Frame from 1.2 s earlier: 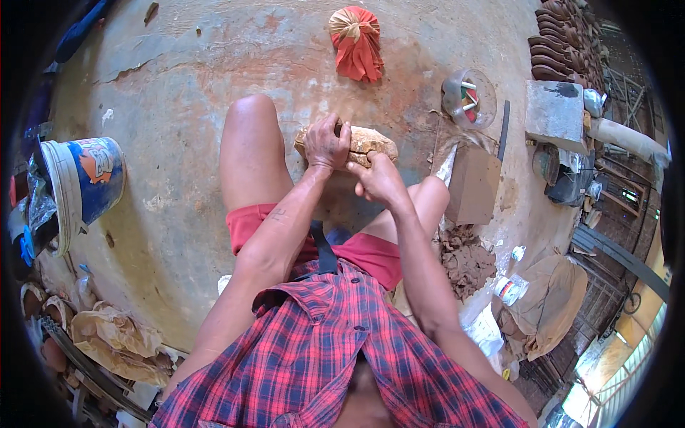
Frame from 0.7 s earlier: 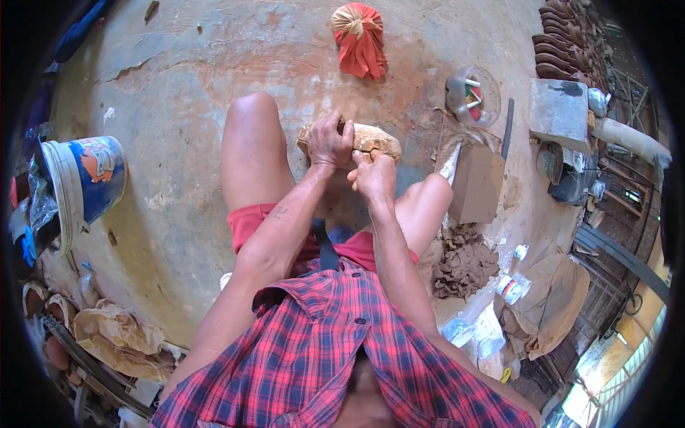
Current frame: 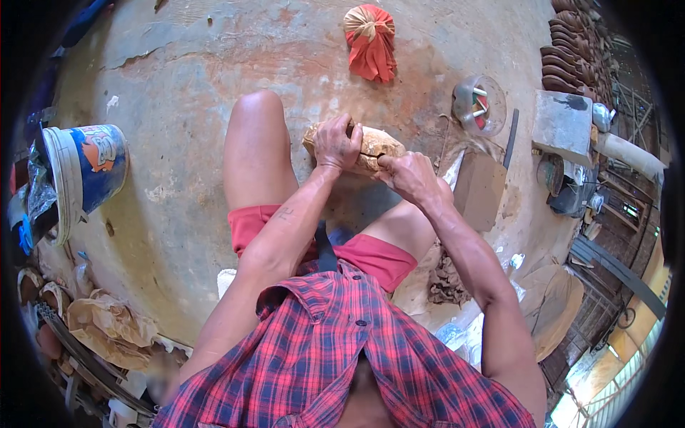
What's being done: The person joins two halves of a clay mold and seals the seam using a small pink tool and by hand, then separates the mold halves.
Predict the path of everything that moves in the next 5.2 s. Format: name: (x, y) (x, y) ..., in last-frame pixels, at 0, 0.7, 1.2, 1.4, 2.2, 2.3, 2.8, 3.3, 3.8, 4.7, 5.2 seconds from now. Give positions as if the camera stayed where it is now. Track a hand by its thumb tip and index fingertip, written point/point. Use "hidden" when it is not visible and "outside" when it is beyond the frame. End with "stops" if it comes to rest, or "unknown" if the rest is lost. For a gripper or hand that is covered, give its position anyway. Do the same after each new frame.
left hand: (359, 124)/(348, 127) (360, 128)/(350, 129) (359, 128)/(349, 128) (358, 128)/(348, 129) (347, 95)/(352, 107) (365, 95)/(376, 111) (364, 115)/(361, 109) (370, 146)/(363, 128) (368, 150)/(365, 133) (364, 150)/(357, 124) (363, 151)/(358, 127)
right hand: (373, 175)/(386, 167) (388, 181)/(394, 165) (373, 178)/(384, 175) (359, 173)/(376, 166) (434, 165)/(443, 155) (427, 164)/(443, 148) (494, 266)/(501, 265) (376, 159)/(396, 145) (371, 158)/(385, 142) stops

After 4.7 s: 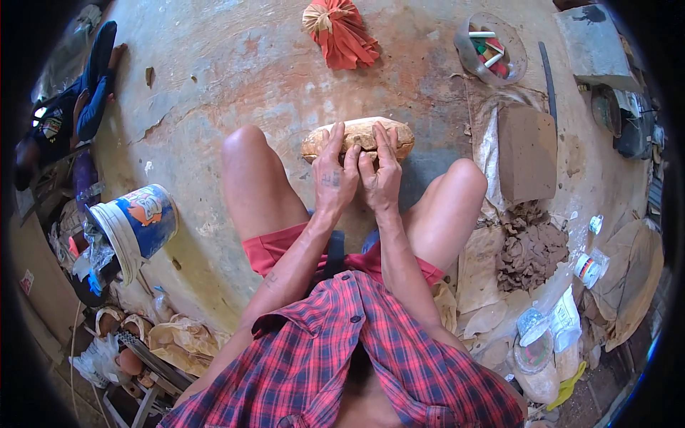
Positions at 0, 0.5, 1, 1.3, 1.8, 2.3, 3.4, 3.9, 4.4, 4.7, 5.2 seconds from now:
empty plaster mold half: (358, 129) (359, 132) (359, 132) (361, 131) (347, 140) (360, 136) (345, 118) (302, 82) (290, 88) stops
left hand: (356, 149)/(341, 125) (355, 150)/(342, 127) (356, 144)/(345, 120) (358, 144)/(346, 121) (274, 106)/(263, 76) (302, 130)/(313, 131) (283, 110)/(305, 112) (272, 96)/(269, 95) (257, 104)/(253, 107) (257, 112)/(243, 113) (301, 149)/(305, 141)
right hand: (363, 154)/(377, 129) (362, 157)/(378, 129) (361, 155)/(393, 128) (359, 154)/(393, 127) (427, 154)/(451, 122) (413, 114)/(403, 119) (397, 79)/(383, 92) (384, 44)/(374, 47) (430, 141)/(426, 131) (411, 164)/(424, 137) (394, 177)/(412, 146)

